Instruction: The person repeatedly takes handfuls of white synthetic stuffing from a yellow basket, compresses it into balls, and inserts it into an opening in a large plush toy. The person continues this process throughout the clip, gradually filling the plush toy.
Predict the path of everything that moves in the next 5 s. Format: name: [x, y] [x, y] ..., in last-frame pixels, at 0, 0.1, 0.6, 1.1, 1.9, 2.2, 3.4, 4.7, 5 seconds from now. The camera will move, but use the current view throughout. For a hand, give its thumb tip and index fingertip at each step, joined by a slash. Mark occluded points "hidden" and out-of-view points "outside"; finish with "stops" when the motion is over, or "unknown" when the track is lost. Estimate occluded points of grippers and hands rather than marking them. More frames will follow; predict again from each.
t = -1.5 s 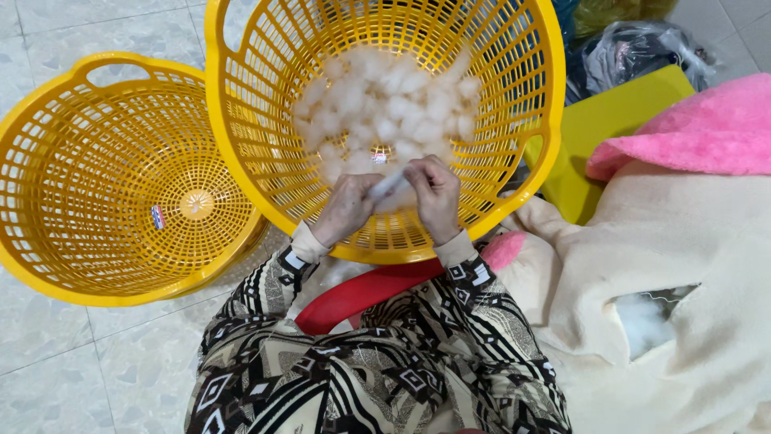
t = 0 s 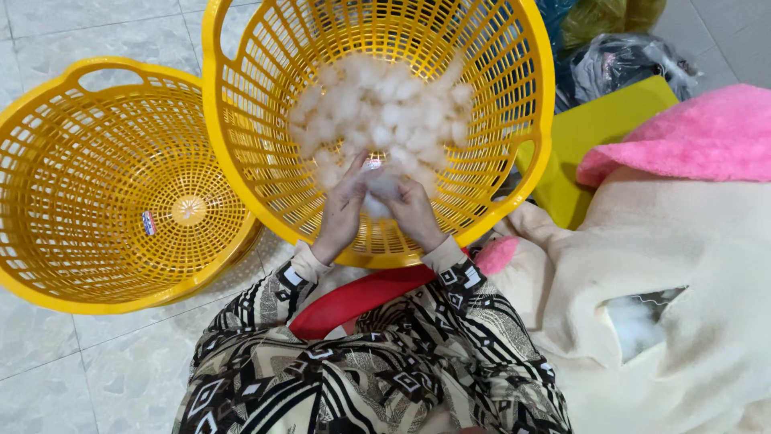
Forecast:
small wad of white stuffing: [381, 187] [379, 194] [388, 183] [379, 176] [369, 193] [352, 175] [371, 191] hidden hidden
large cream and pink plush toy: [657, 271] [657, 271] [657, 271] [657, 271] [657, 271] [657, 271] [657, 271] [657, 271] [639, 325]
left hand: [364, 182]/[377, 162] [357, 175]/[369, 160] [305, 123]/[304, 94] [382, 182]/[377, 156] [374, 197]/[366, 187] [358, 175]/[362, 161] [342, 35]/outside [552, 297]/[602, 282] [614, 307]/[657, 314]
right hand: [377, 196]/[369, 182] [378, 197]/[371, 188] [386, 190]/[389, 176] [397, 181]/[401, 160] [556, 121]/[570, 119] [391, 177]/[410, 125] [372, 202]/[371, 192] [731, 331]/outside [646, 359]/[692, 338]

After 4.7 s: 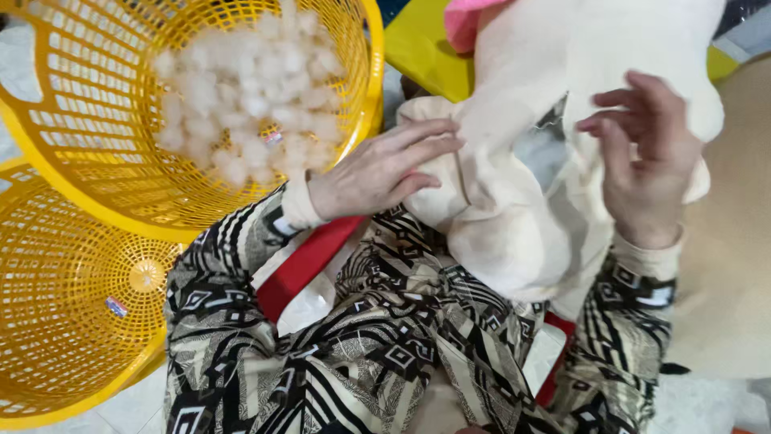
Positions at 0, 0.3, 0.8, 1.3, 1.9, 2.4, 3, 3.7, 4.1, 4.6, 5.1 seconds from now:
large wad of white stuffing: [542, 153] [542, 153] [523, 149] [556, 133] [531, 178] [517, 143] [469, 71] [243, 98] [196, 129] [195, 153] [182, 171]
large cream and pink plush toy: [566, 127] [565, 156] [551, 151] [548, 144] [558, 147] [547, 164] [545, 155] [551, 80] stops
left hand: [432, 180]/[458, 139] [513, 155]/[547, 138] [529, 205]/[507, 106] [505, 238]/[498, 152] [513, 238]/[522, 121] [484, 156]/[506, 134] [438, 90]/[447, 66] [254, 128]/[223, 69] [242, 152]/[170, 83] [219, 150]/[215, 137] [176, 157]/[171, 144]
right hand: [595, 114]/[624, 75] [568, 183]/[591, 141] [525, 172]/[530, 147] [581, 121]/[578, 107] [550, 188]/[541, 168] [492, 178]/[575, 126] [514, 173]/[582, 131] [300, 122]/[290, 21] [237, 124]/[218, 109] [263, 2]/[244, 9] [254, 113]/[236, 84]

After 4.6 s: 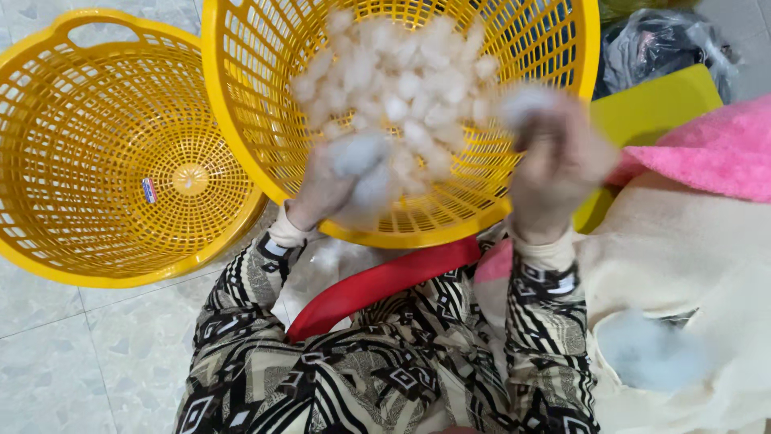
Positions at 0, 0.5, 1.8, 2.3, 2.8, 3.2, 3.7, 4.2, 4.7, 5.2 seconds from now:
large wad of white stuffing: [361, 171] [329, 167] [384, 156] [396, 171] [410, 177] [397, 192] [392, 198] [410, 170] [387, 162] [387, 195]
left hand: [370, 166]/[375, 153] [324, 143]/[322, 124] [338, 170]/[357, 114] [332, 150]/[338, 144] [373, 90]/[382, 43] [400, 155]/[401, 151] [359, 113]/[364, 108] [345, 118]/[346, 69] [400, 167]/[398, 125] [386, 199]/[399, 188]
right hand: [548, 116]/[527, 109] [410, 141]/[411, 105] [376, 180]/[383, 134] [394, 176]/[393, 154] [402, 178]/[407, 155] [394, 189]/[391, 168] [390, 195]/[388, 182] [416, 170]/[422, 146] [441, 197]/[419, 153] [418, 175]/[415, 173]

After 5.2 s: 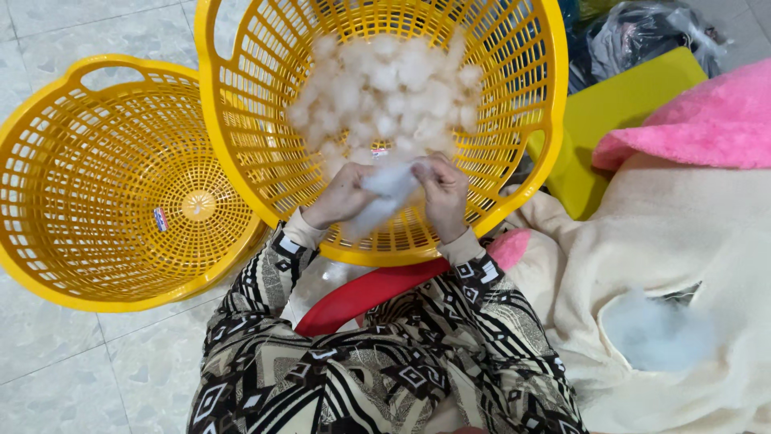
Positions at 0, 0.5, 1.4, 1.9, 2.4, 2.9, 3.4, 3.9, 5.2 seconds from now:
large wad of white stuffing: [385, 190] [368, 163] [380, 193] [369, 156] [394, 176] [403, 181] [395, 161] [390, 184] [380, 180]
left hand: [385, 195]/[396, 184] [376, 173]/[356, 126] [383, 192]/[384, 183] [385, 181]/[358, 130] [380, 179]/[379, 158] [286, 182]/[272, 174] [398, 202]/[377, 130] [394, 200]/[379, 128] [386, 176]/[383, 155]
right hand: [414, 169]/[411, 168] [468, 153]/[457, 123] [509, 152]/[499, 145] [392, 174]/[416, 126] [386, 183]/[388, 159] [395, 172]/[400, 151] [417, 171]/[417, 134] [413, 172]/[414, 150] [561, 134]/[563, 133]

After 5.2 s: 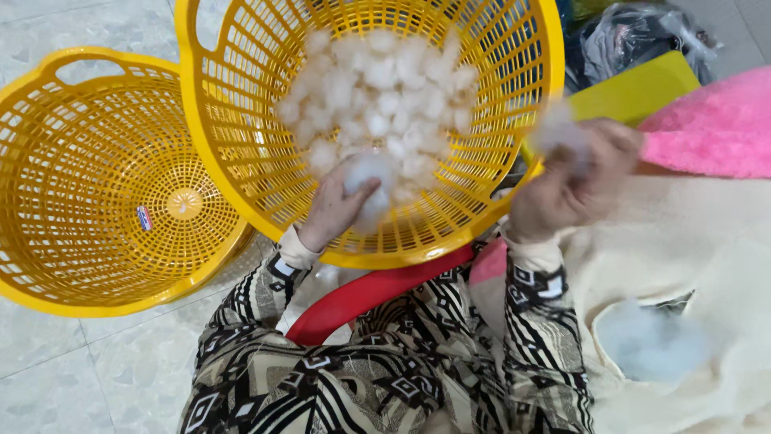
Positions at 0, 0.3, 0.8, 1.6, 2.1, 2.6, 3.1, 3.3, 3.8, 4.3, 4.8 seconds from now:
large wad of white stuffing: [370, 183] [375, 155] [380, 190] [406, 144] [375, 169] [386, 187] [363, 171] [370, 174] [393, 195] [377, 168] [414, 160]
left hand: [375, 179]/[372, 157] [349, 163]/[353, 127] [365, 175]/[366, 167] [389, 168]/[379, 129] [378, 162]/[380, 144] [390, 186]/[397, 171] [374, 168]/[375, 152] [384, 180]/[370, 144] [402, 201]/[401, 189] [391, 187]/[373, 149] [402, 189]/[378, 135]
right hand: [547, 132]/[548, 130] [371, 201]/[402, 125] [382, 190]/[380, 169] [396, 165]/[426, 126] [410, 174]/[415, 158] [416, 170]/[415, 171] [505, 134]/[507, 133] [438, 166]/[440, 134] [412, 168]/[413, 168] [456, 137]/[488, 89] [398, 171]/[421, 132]

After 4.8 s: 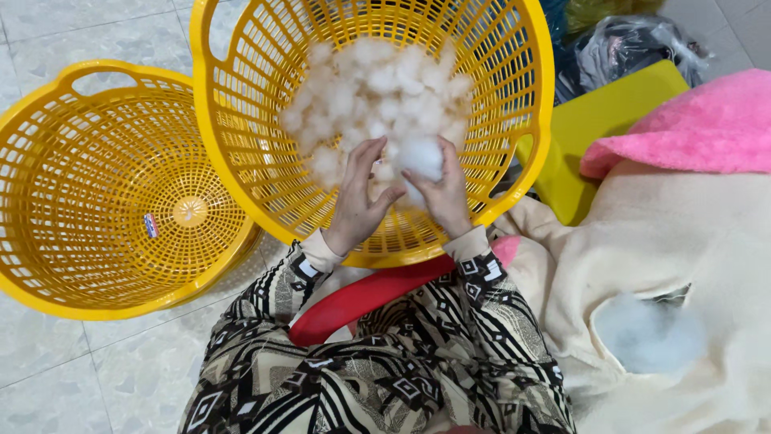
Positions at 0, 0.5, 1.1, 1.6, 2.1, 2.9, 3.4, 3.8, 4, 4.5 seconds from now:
large wad of white stuffing: [418, 163] [387, 192] [426, 170] [395, 178] [395, 190] [354, 161] [405, 175] [404, 200] [403, 203] [395, 192]
left hand: [407, 191]/[383, 138] [382, 184]/[383, 176] [369, 179]/[365, 122] [400, 184]/[401, 154] [400, 194]/[410, 179] [331, 152]/[364, 141] [387, 181]/[380, 148] [391, 189]/[393, 186] [390, 188]/[389, 185] [377, 169]/[379, 167]
right hand: [403, 173]/[425, 136] [386, 195]/[384, 176] [421, 173]/[443, 134] [398, 196]/[412, 155] [424, 177]/[426, 176] [404, 157]/[410, 121] [400, 192]/[411, 158] [398, 200]/[395, 190] [395, 200]/[397, 192] [387, 189]/[389, 182]

